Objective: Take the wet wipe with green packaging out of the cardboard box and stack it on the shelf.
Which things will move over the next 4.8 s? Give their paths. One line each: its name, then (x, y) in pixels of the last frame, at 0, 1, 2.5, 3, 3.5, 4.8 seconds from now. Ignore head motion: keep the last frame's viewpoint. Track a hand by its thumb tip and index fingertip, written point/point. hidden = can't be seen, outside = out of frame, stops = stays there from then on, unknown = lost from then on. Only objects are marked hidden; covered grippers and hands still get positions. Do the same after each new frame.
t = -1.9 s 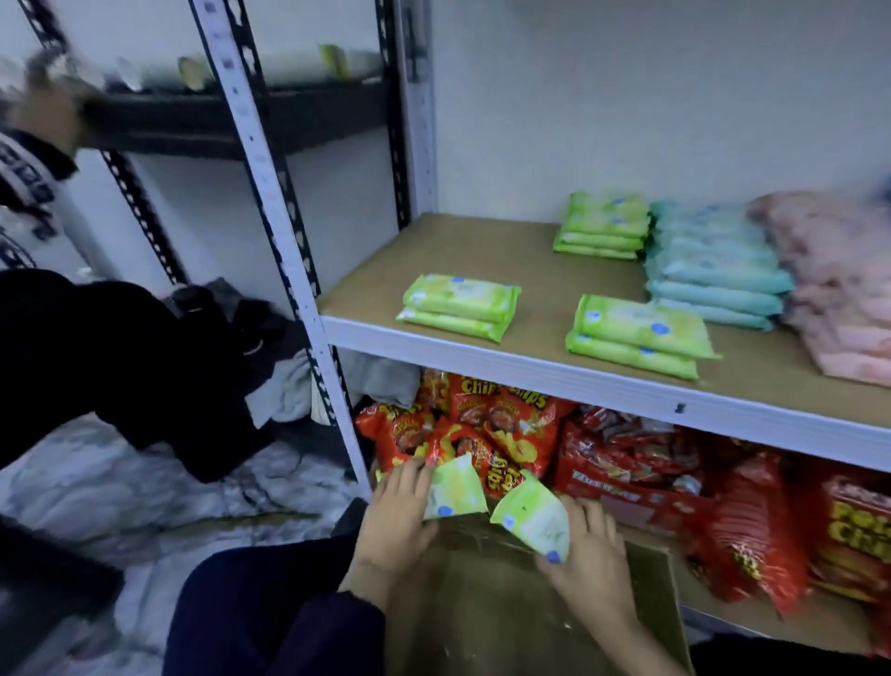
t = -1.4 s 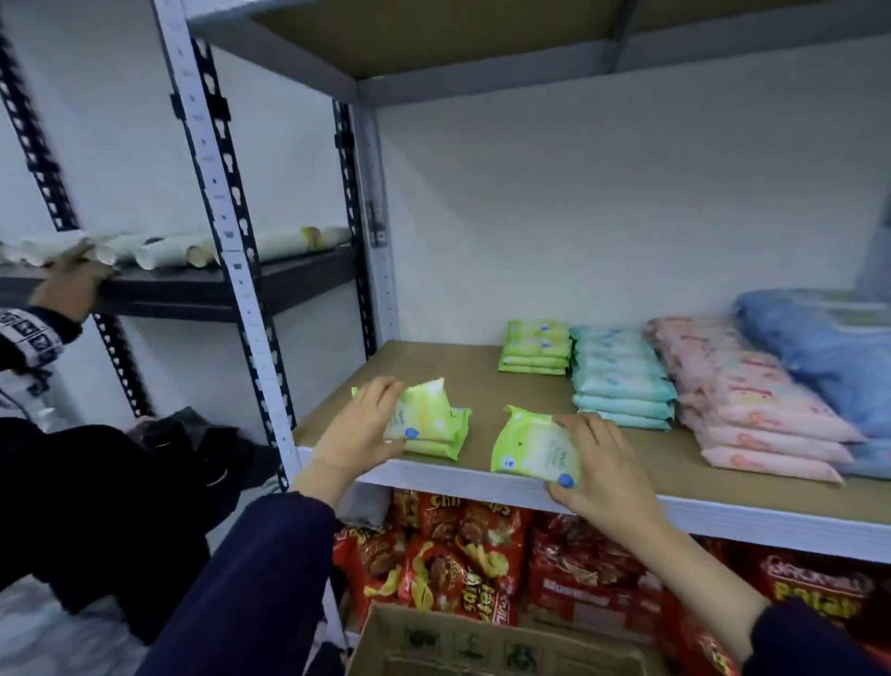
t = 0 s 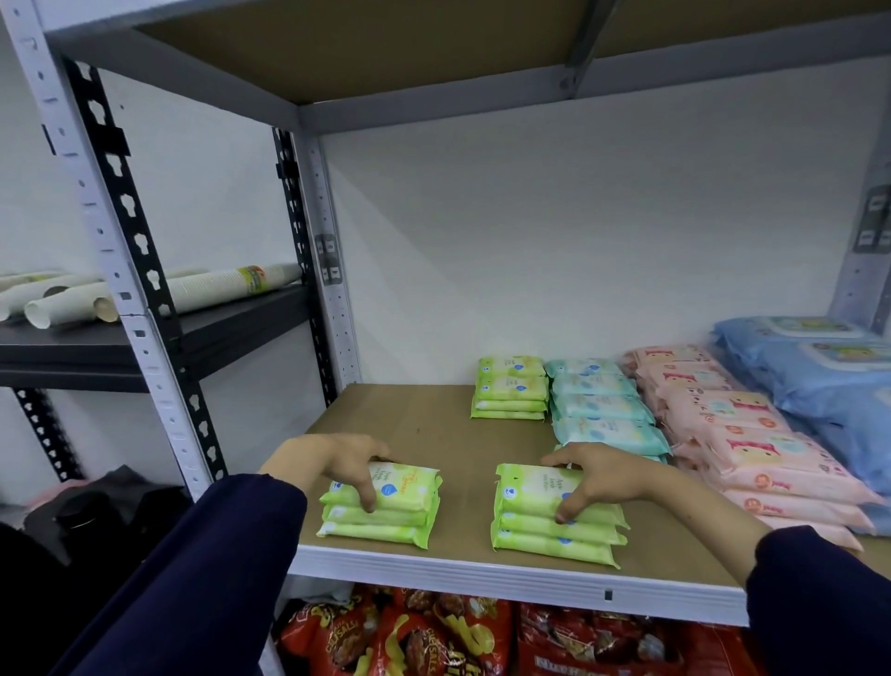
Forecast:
green wet wipe pack: (384, 486) (387, 487) (330, 483) (322, 482) stops
pair of green wet wipe packs: (379, 523) (380, 521) (320, 519) (310, 519) stops
left hand: (373, 507)/(393, 467) (390, 527)/(416, 461) (328, 529)/(361, 458) (378, 489)/(389, 448) (478, 512)/(478, 470) (514, 540)/(497, 470)
right hand: (551, 513)/(537, 458) (531, 519)/(518, 466) (526, 527)/(516, 457) (537, 499)/(533, 435) (614, 536)/(602, 458) (574, 548)/(578, 463)

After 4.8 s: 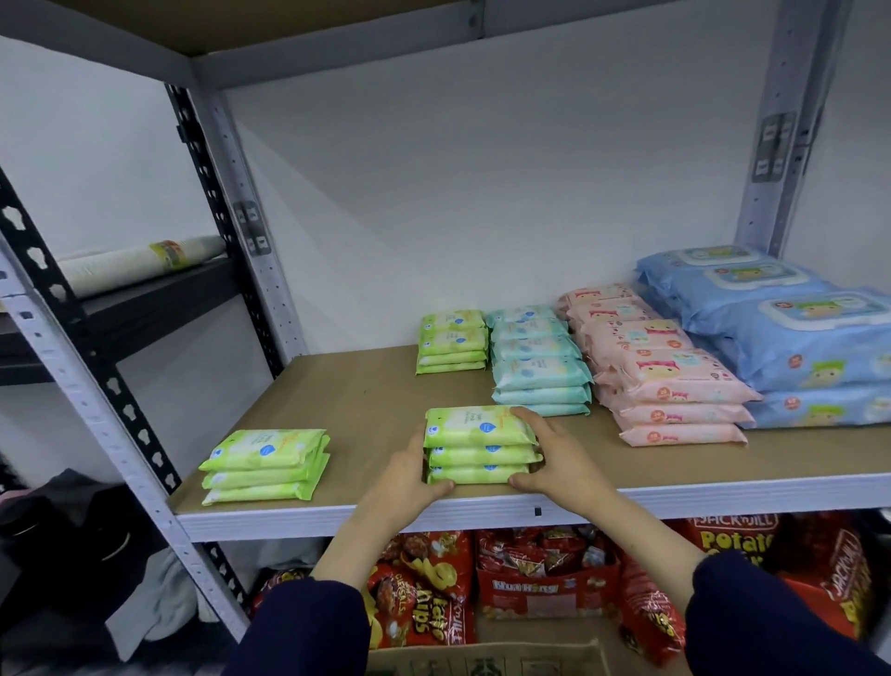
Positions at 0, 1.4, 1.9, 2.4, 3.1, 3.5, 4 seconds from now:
green wet wipe pack: (479, 426) (450, 361) (451, 361) (452, 361) (449, 359) (439, 353) (447, 357)
pair of green wet wipe packs: (479, 464) (442, 381) (443, 381) (445, 380) (446, 378) (434, 378) (434, 378)
left hand: (452, 476)/(434, 417) (430, 383)/(429, 364) (438, 384)/(423, 355) (437, 384)/(425, 356) (418, 380)/(412, 363) (394, 388)/(383, 367) (231, 436)/(222, 409)
right hand: (505, 475)/(507, 400) (477, 375)/(483, 340) (478, 377)/(482, 337) (478, 373)/(481, 349) (476, 362)/(477, 350) (445, 382)/(461, 360) (316, 458)/(348, 426)

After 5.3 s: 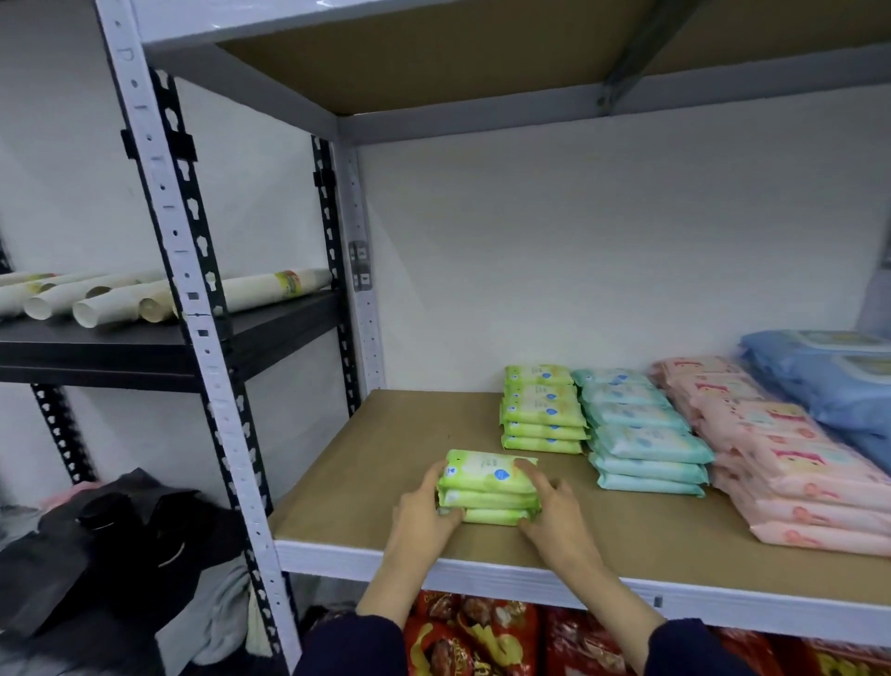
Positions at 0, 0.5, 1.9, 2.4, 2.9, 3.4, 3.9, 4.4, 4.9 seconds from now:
green wet wipe pack: (487, 473) (545, 464) (547, 439) stops
pair of green wet wipe packs: (487, 507) (545, 496) (545, 464) stops
left hand: (461, 504)/(450, 453) (506, 486)/(495, 439) (520, 462)/(510, 420) (520, 464)/(509, 423) (520, 464)/(508, 422) (531, 455)/(532, 422) (642, 438)/(640, 413) (641, 447)/(638, 428) (640, 448)/(639, 430)
right hand: (523, 511)/(514, 451) (571, 506)/(575, 448) (601, 479)/(585, 426) (593, 479)/(586, 429) (593, 478)/(582, 436) (633, 474)/(632, 456) (691, 452)/(678, 435) (689, 455)/(673, 437) (696, 457)/(672, 439)

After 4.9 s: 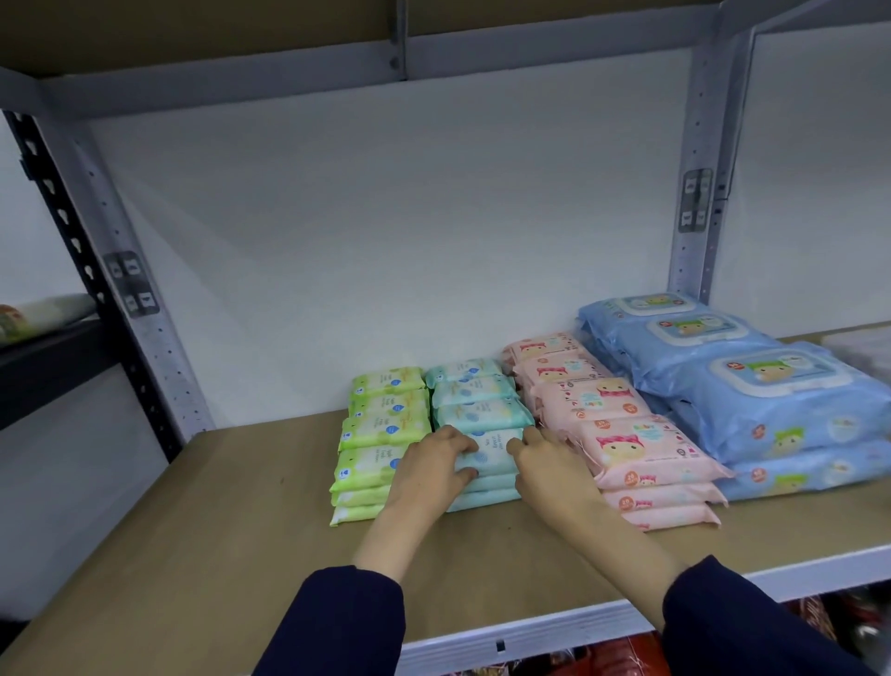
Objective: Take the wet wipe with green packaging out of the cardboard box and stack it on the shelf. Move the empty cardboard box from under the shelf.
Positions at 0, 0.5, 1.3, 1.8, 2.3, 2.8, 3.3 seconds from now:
left hand: (477, 459)/(478, 435) (477, 459)/(476, 431) outside/(459, 637) outside outside unknown
right hand: (530, 459)/(509, 440) (532, 456)/(509, 441) outside/(537, 667) outside outside outside outside

